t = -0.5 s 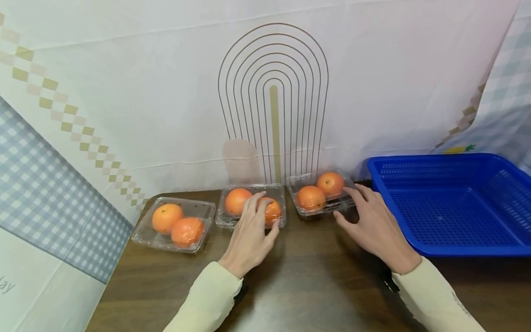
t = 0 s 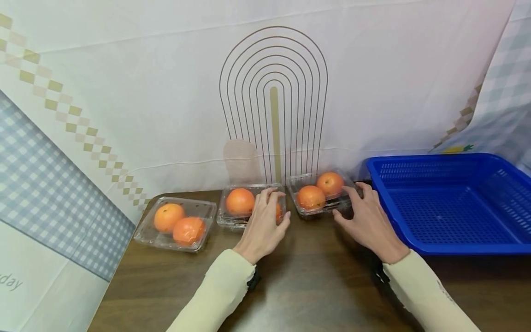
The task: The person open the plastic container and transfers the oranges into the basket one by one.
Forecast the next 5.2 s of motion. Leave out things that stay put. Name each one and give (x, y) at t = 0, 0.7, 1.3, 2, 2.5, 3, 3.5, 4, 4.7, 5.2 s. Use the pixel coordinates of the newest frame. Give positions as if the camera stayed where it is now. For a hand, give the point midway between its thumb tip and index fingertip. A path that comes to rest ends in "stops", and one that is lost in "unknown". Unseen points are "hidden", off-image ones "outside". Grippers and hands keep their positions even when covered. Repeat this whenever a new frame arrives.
clear plastic clamshell container: (321, 195) (322, 194) (321, 194) (321, 195) (323, 197) (324, 202) (325, 207) stops
orange: (330, 185) (330, 185) (330, 185) (330, 185) (334, 190) (336, 195) (337, 200) (339, 204) stops
orange: (311, 197) (311, 197) (311, 197) (311, 197) (316, 201) (317, 206) (318, 212) (318, 217) stops
left hand: (288, 204) (306, 201) (312, 197) (317, 198) (317, 202) (317, 209) (316, 215) (318, 219) stops
right hand: (341, 199) (342, 196) (344, 194) (347, 195) (349, 197) (350, 203) (351, 211) (350, 216) stops

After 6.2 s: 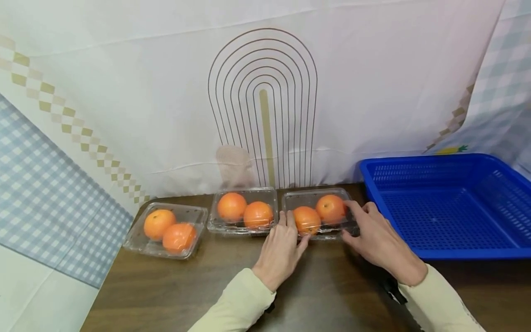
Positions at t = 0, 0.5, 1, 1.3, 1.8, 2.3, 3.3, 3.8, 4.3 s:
left hand: (301, 221) (297, 222) (294, 225) (298, 226) (295, 235) (296, 231) (296, 235) stops
right hand: (343, 216) (343, 217) (345, 218) (346, 215) (347, 205) (351, 198) (349, 186) (348, 181) (338, 200)

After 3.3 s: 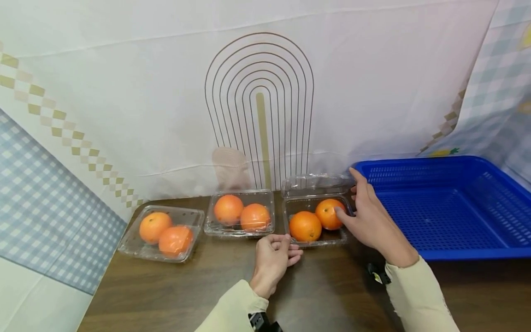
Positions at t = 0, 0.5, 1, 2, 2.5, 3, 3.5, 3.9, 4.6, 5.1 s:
right hand: (345, 188) (344, 183) (334, 202) (322, 215) stops

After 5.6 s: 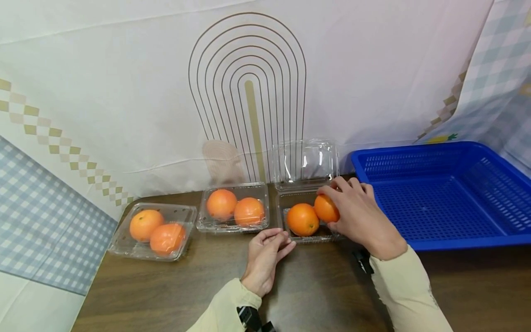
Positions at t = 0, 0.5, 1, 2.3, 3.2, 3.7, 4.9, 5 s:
orange: (328, 207) (335, 206) (342, 203) (370, 200) (383, 201) (390, 201) (399, 206) (400, 206)
right hand: (324, 210) (330, 209) (336, 206) (362, 201) (374, 200) (381, 200) (390, 204) (391, 204)

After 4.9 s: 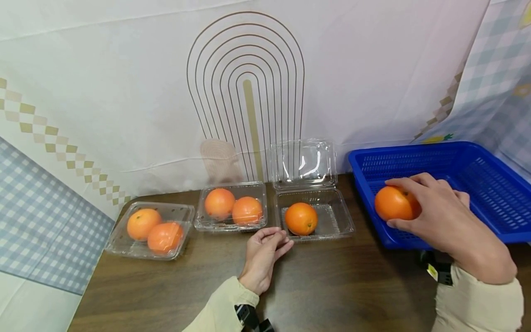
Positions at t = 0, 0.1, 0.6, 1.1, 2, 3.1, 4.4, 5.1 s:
orange: (396, 205) (397, 205) (400, 208) (404, 210) (410, 215) (405, 217) (401, 219) (401, 223)
right hand: (387, 203) (388, 203) (391, 204) (395, 206) (401, 211) (400, 217) stops

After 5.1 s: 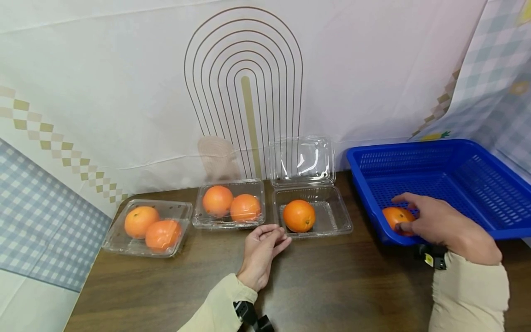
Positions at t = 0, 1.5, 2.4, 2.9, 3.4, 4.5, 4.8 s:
right hand: (397, 213) (362, 197) (339, 200) (329, 203) (317, 207) (303, 212) (301, 213)

